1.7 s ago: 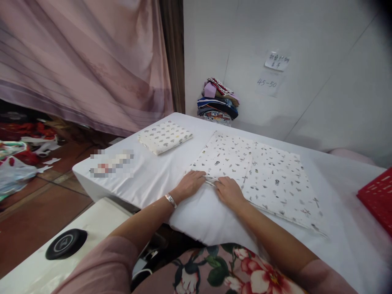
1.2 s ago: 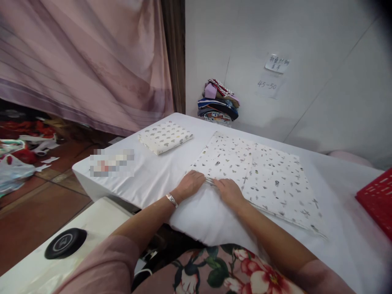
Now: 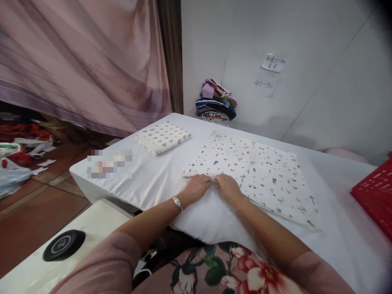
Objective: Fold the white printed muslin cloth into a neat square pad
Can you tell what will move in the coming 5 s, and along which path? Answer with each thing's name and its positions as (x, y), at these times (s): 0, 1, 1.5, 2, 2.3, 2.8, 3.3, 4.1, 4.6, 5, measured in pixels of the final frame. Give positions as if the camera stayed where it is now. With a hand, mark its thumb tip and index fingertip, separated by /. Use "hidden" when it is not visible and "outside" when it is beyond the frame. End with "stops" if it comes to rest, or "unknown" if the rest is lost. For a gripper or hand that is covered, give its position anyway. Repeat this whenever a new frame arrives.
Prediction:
left hand: (210, 186)/(208, 188) (204, 183)/(203, 185) (188, 179)/(192, 180) (186, 180)/(193, 176) (185, 181)/(192, 177) (196, 185)/(206, 177) (211, 184)/(213, 183) stops
right hand: (221, 182)/(216, 181) (219, 184)/(214, 182) (218, 187)/(211, 181) (215, 189)/(209, 185) (216, 188)/(210, 186) (214, 188)/(209, 181) (224, 188)/(220, 181) (251, 198)/(247, 199) stops

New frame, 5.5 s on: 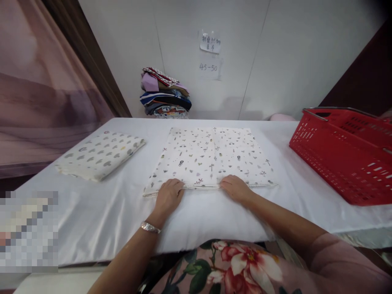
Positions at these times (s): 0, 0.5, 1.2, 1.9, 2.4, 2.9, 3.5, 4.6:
right hand: (222, 186)/(221, 188) (223, 188)/(220, 189) (224, 182)/(220, 183) (223, 185)/(219, 185) (222, 186)/(220, 187) (224, 186)/(220, 190) (228, 189)/(222, 193) (220, 179)/(214, 182)

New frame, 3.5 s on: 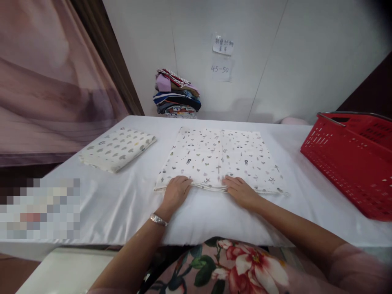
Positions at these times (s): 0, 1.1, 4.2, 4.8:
right hand: (233, 190)/(228, 194) (227, 180)/(220, 182) (197, 145)/(198, 139) (176, 138)/(180, 133)

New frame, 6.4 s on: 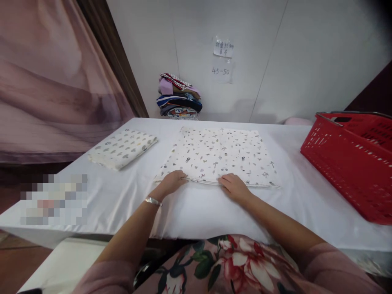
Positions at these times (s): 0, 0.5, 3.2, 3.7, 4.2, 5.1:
left hand: (187, 180)/(186, 182) (188, 177)/(184, 180) (216, 182)/(217, 181) (209, 186)/(209, 183) unknown
right hand: (222, 186)/(217, 181) (224, 179)/(218, 173) (222, 184)/(217, 182) (222, 186)/(215, 183) (223, 186)/(215, 185) (223, 187)/(215, 186)

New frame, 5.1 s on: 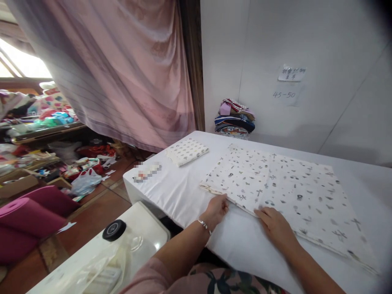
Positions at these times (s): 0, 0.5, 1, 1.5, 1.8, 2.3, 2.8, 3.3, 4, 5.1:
white muslin cloth with small mixed prints: (271, 186) (271, 182) (260, 178) (258, 175) (259, 175) (258, 174) (258, 174) (257, 174) (257, 175) (262, 178)
left hand: (226, 195)/(225, 197) (200, 185)/(198, 177) (200, 178)/(200, 176) (255, 210)/(258, 209) (255, 211)/(258, 209) (255, 210)/(257, 208) (255, 210)/(258, 209) (255, 210)/(258, 209) (255, 210)/(258, 209) (272, 221)/(272, 217)
right hand: (265, 218)/(254, 213) (263, 217)/(253, 213) (255, 212)/(252, 211) (267, 216)/(261, 206) (377, 256)/(365, 246) (357, 251)/(367, 260) (354, 250)/(366, 257) (355, 248)/(369, 259) (352, 255)/(370, 262) (338, 246)/(332, 248)

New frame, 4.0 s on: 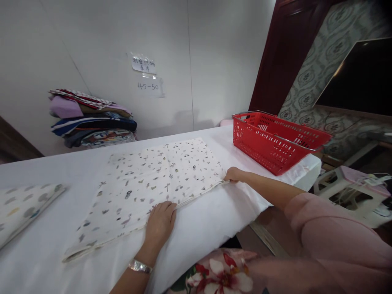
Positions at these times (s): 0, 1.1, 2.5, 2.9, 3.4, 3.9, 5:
white muslin cloth with small mixed prints: (159, 177) (164, 177) (166, 177) stops
left hand: (173, 210)/(176, 206) (188, 205)/(188, 201) (192, 198)/(192, 200) (190, 201)/(193, 202) (191, 200)/(192, 200) (189, 198)/(190, 196) (203, 192)/(206, 195)
right hand: (225, 182)/(229, 179) (219, 184)/(218, 188) (215, 186)/(214, 189) (216, 188)/(213, 190) (218, 188)/(212, 188) (217, 183)/(213, 185) (219, 189)/(215, 191)

